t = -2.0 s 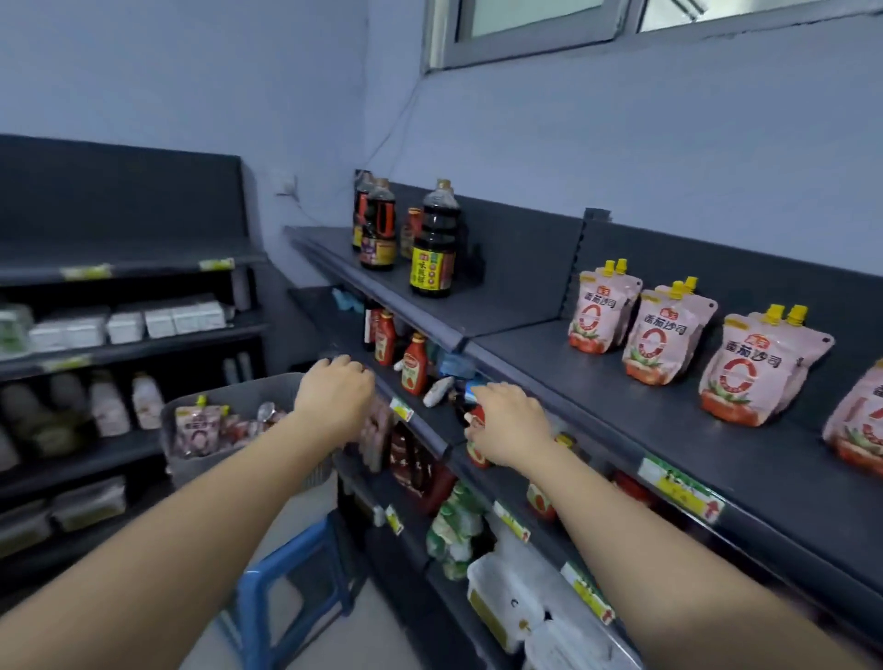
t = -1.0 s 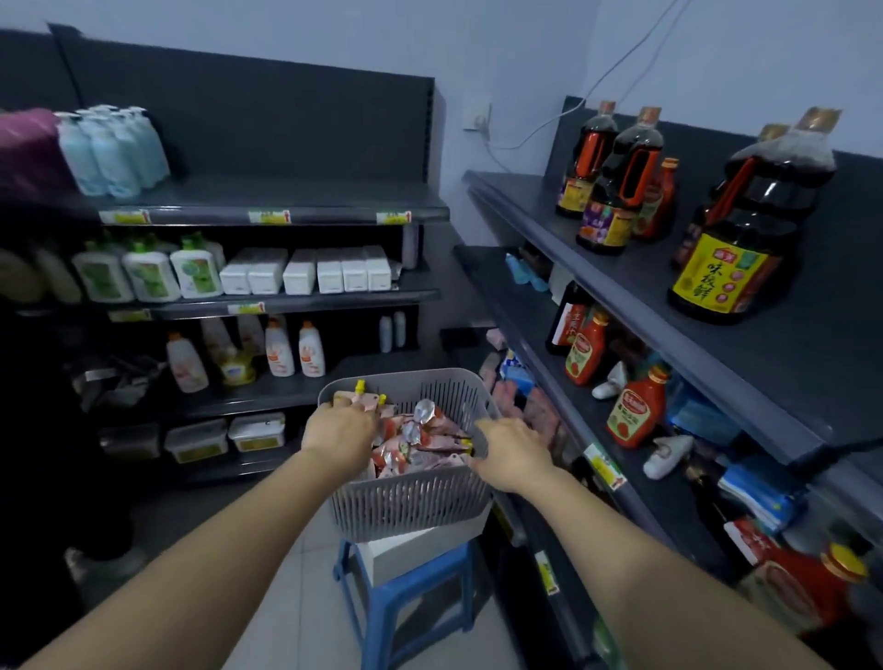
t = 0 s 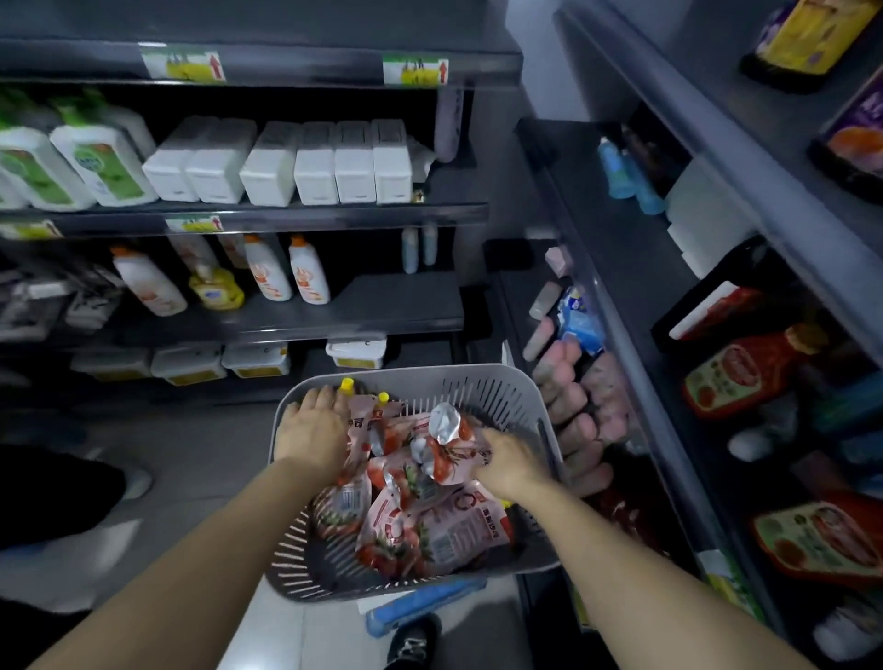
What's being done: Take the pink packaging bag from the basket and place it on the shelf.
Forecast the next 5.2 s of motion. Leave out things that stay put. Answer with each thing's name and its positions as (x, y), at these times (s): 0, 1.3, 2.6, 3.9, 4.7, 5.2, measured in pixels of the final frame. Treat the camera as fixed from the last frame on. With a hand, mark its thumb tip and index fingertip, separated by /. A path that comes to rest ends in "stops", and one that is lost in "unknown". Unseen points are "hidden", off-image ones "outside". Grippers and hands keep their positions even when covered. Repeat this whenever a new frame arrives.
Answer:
pink ketchup pouch with yellow cap: hidden (353, 445) (630, 546) hidden hidden hidden
pink ketchup pouch with yellow cap: (453, 453) (442, 458) outside hidden hidden hidden
left hand: (342, 436)/(339, 382) (364, 419)/(346, 406) (673, 518)/(683, 534) unknown
right hand: (468, 464)/(473, 437) (437, 460)/(451, 457) outside unknown

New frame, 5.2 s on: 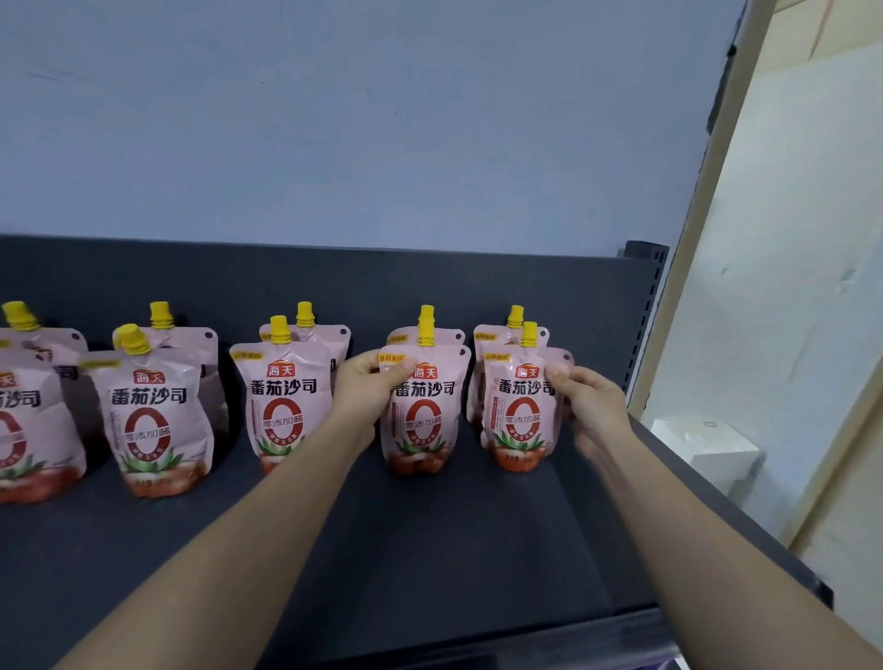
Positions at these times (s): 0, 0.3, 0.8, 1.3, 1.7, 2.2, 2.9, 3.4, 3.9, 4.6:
left hand: (414, 362)/(415, 361) (422, 388)/(419, 367) (423, 388)/(418, 364) (441, 357)/(439, 301) (442, 352)/(442, 307) (418, 352)/(414, 300) outside unknown
right hand: (544, 372)/(547, 374) (549, 375)/(545, 374) (549, 372)/(543, 372) (513, 335)/(524, 332) (514, 332)/(523, 332) (479, 343)/(503, 293) outside unknown

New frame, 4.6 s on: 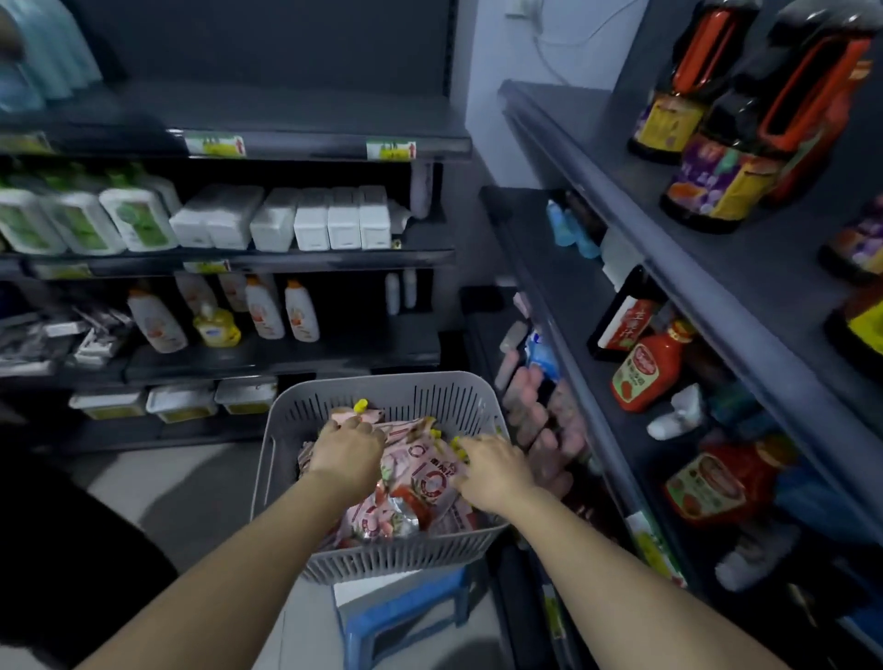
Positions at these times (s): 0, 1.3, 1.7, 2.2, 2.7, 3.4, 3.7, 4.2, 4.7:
pink ketchup pouch with yellow cap: hidden (386, 476) (378, 504) (376, 490) (348, 486) (390, 429) (454, 417) (765, 521) hidden
pink ketchup pouch with yellow cap: (421, 481) (417, 505) (439, 468) (442, 462) (435, 454) (480, 433) (559, 454) outside hidden
left hand: (370, 463)/(375, 434) (373, 506)/(361, 494) (360, 518)/(364, 491) (394, 518)/(401, 478) (335, 474)/(349, 448) (395, 403)/(390, 403) (459, 373)/(460, 376) (872, 441)/outside unknown
right hand: (449, 473)/(457, 443) (425, 489)/(434, 473) (453, 439)/(454, 432) (456, 437)/(467, 432) (451, 437)/(455, 447) (502, 403)/(503, 412) (608, 414)/(599, 420) outside unknown

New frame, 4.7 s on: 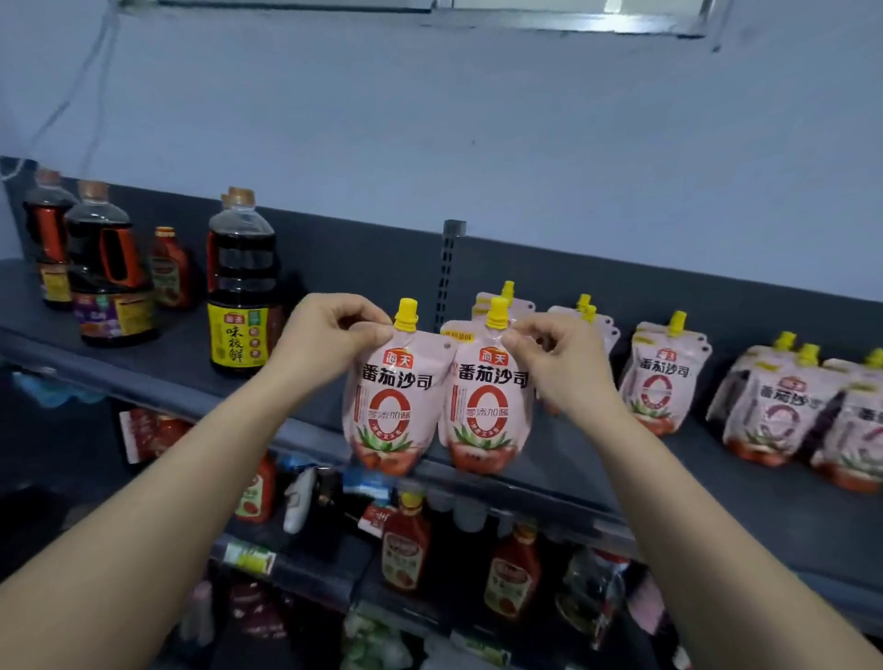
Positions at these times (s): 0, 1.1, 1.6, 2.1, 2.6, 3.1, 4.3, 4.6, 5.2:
pink ketchup pouch with yellow cap: (395, 401) (490, 369) (489, 369) (489, 369) (489, 370) (490, 370) (490, 355) stops
pink ketchup pouch with yellow cap: (487, 398) (581, 385) (579, 384) (576, 383) (577, 384) (578, 380) (575, 402) stops
left hand: (387, 334)/(390, 333) (489, 324)/(494, 321) (485, 317)/(493, 316) (477, 319)/(486, 320) (480, 319)/(490, 305) (480, 316)/(483, 300) outside outside outside
right hand: (505, 331)/(500, 333) (599, 343)/(595, 345) (599, 341)/(596, 344) (594, 346)/(593, 342) (595, 348)/(605, 332) (598, 332)/(621, 308) (222, 537)/(224, 484) (41, 658)/(54, 603) outside

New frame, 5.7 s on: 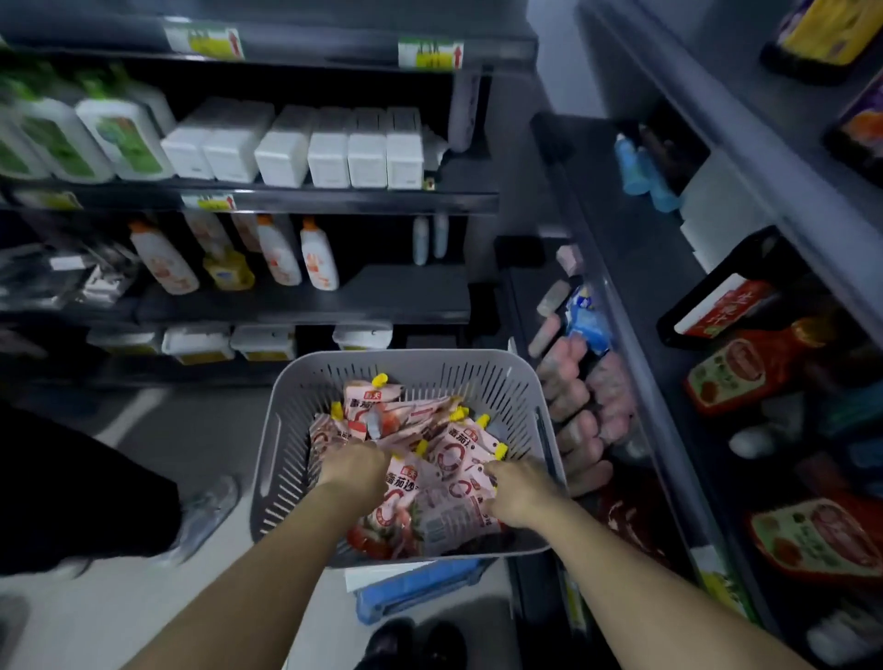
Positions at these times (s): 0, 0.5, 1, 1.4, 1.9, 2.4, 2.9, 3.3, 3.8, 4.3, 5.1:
pink ketchup pouch with yellow cap: (393, 497) (398, 487) (372, 485) (377, 490) (401, 437) (666, 650) hidden hidden hidden hidden hidden
pink ketchup pouch with yellow cap: (453, 515) (446, 515) (419, 509) (423, 522) (481, 453) outside hidden hidden hidden hidden hidden
left hand: (374, 479)/(376, 458) (393, 483)/(378, 458) (349, 461)/(357, 447) (368, 460)/(372, 471) (395, 398)/(404, 404) (644, 474)/(673, 513) unknown
right hand: (481, 502)/(485, 476) (481, 503)/(478, 461) (445, 482)/(436, 480) (422, 511)/(429, 516) (504, 429)/(507, 435) outside unknown

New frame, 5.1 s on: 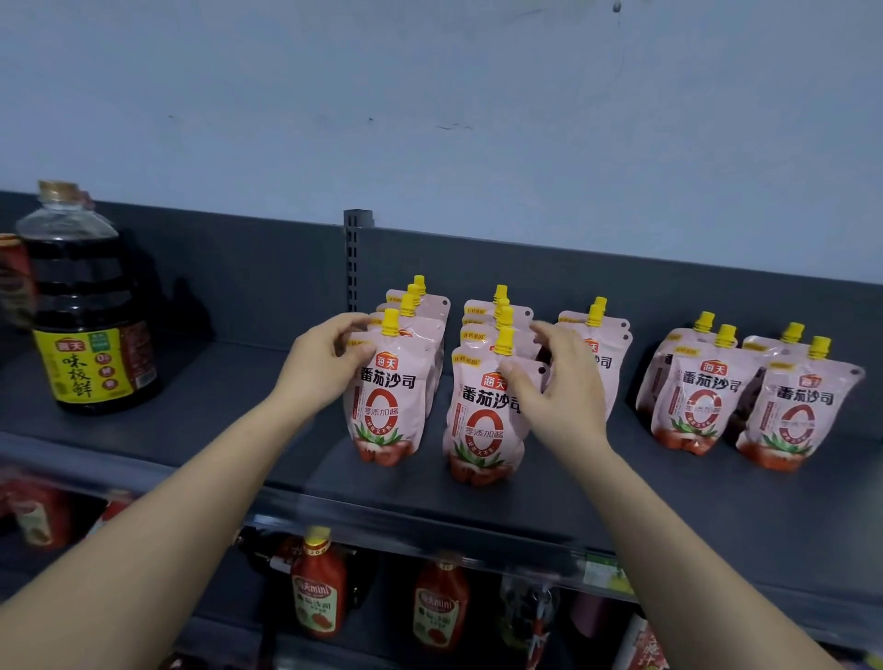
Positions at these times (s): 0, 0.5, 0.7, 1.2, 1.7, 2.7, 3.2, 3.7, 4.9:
pink ketchup pouch with yellow cap: (385, 399) (395, 415) (395, 415) (395, 415) hidden hidden hidden hidden hidden
pink ketchup pouch with yellow cap: (488, 417) (508, 414) (508, 414) (508, 414) hidden hidden hidden hidden hidden
left hand: (371, 344)/(374, 318) (246, 414)/(234, 352) (100, 504)/(102, 414) outside outside outside outside outside outside
right hand: (502, 359)/(527, 323) (370, 409)/(373, 339) (284, 474)/(282, 381) outside outside outside outside outside outside

